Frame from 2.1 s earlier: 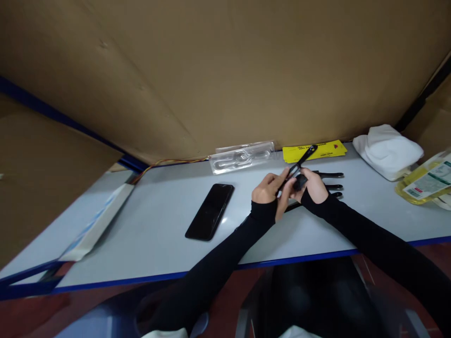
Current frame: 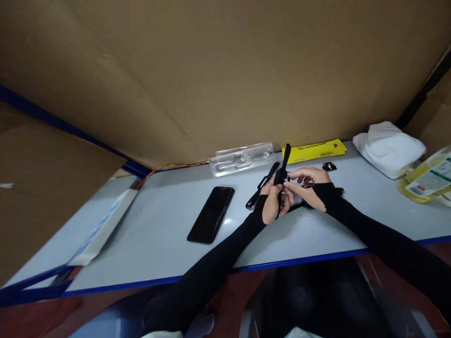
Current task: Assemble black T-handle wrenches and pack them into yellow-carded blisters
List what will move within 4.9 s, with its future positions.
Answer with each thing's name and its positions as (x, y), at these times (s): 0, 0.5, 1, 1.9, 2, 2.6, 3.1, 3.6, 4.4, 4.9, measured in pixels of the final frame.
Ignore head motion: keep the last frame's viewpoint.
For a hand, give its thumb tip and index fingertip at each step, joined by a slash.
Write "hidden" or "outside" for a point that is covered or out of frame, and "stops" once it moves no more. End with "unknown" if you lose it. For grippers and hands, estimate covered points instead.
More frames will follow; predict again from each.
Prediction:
right hand: (285, 183)/(287, 179) (288, 185)/(287, 176) (294, 182)/(289, 186) (297, 180)/(291, 183) (295, 185)/(285, 180) (296, 183)/(287, 187) (293, 183)/(286, 188) (292, 187)/(284, 186) (295, 184)/(292, 184) (297, 181)/(293, 190)

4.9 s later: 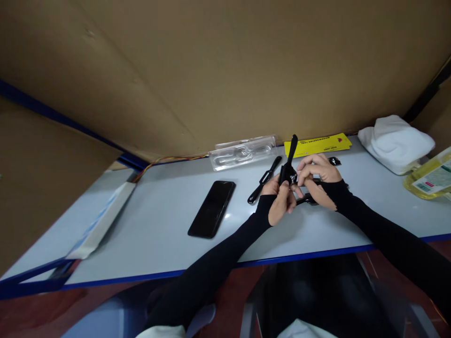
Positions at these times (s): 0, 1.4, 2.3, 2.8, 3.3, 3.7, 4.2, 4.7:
black T-handle wrench: (288, 172) (297, 174) (257, 173) (260, 176) (257, 178) stops
black T-handle wrench: (315, 182) (315, 182) (315, 182) (320, 183) (308, 168) (297, 172) (293, 173) (290, 172)
small black cap plate with blade: hidden hidden (318, 162) (321, 163) (326, 165) (331, 167) (331, 167) hidden
left hand: (294, 175)/(295, 179) (295, 183)/(291, 170) (254, 173)/(252, 178) (261, 173)/(256, 175) (282, 169)/(281, 167) (291, 172)/(290, 185) (293, 174)/(291, 187) (291, 172)/(288, 184)

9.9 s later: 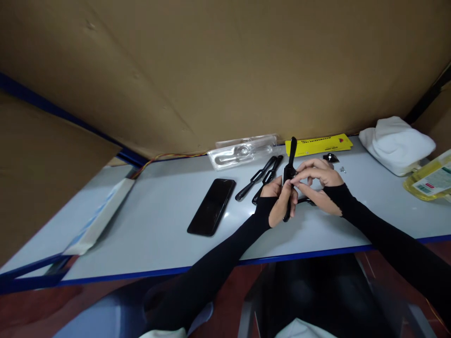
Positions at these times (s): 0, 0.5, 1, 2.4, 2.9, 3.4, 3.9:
black T-handle wrench: (290, 174) (289, 174) (301, 178) (289, 181) (286, 172) (295, 174) (264, 165)
small black cap plate with blade: hidden hidden hidden (294, 181) (291, 174) (311, 163) (324, 155)
left hand: (294, 177)/(293, 188) (296, 181)/(295, 178) (302, 188)/(298, 174) (295, 175)/(286, 198) (293, 169)/(291, 190) (301, 180)/(294, 172) (263, 170)/(265, 178)
right hand: (301, 183)/(293, 182) (299, 170)/(297, 166) unknown

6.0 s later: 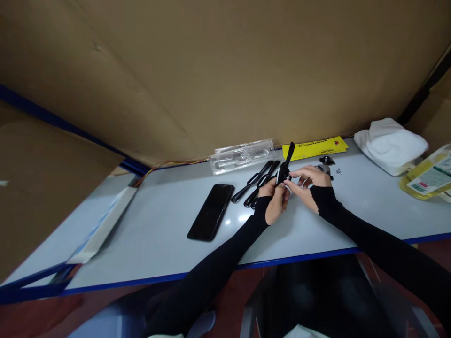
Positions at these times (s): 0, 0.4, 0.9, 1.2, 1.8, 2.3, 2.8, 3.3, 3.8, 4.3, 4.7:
right hand: (284, 179)/(289, 179) (287, 183)/(289, 182) (285, 181)/(285, 175) (292, 179)/(287, 181) stops

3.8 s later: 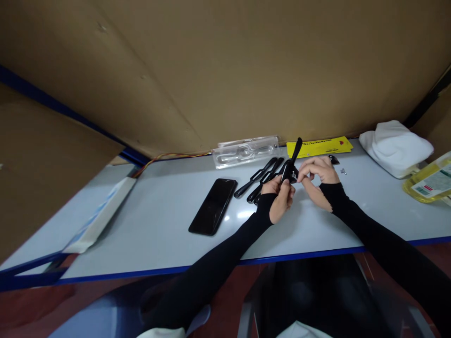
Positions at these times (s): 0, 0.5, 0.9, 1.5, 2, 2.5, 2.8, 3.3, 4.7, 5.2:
black T-handle wrench: (289, 171) (289, 171) (289, 170) (288, 170) (287, 170) (289, 170) (290, 170) (289, 170) (298, 172) (306, 177)
left hand: (297, 174)/(292, 183) (297, 174)/(295, 181) (296, 174)/(294, 181) (297, 175)/(293, 184) (295, 173)/(291, 182) (296, 175)/(290, 185) (299, 175)/(294, 184) (298, 175)/(293, 186) (295, 186)/(296, 175) (297, 186)/(299, 173)
right hand: (301, 176)/(296, 182) (299, 175)/(291, 174) (299, 177)/(292, 178) (297, 176)/(293, 172) (302, 177)/(297, 179) (302, 178)/(296, 174) (299, 177)/(291, 178) (302, 180)/(295, 186) (299, 160)/(291, 170) unknown

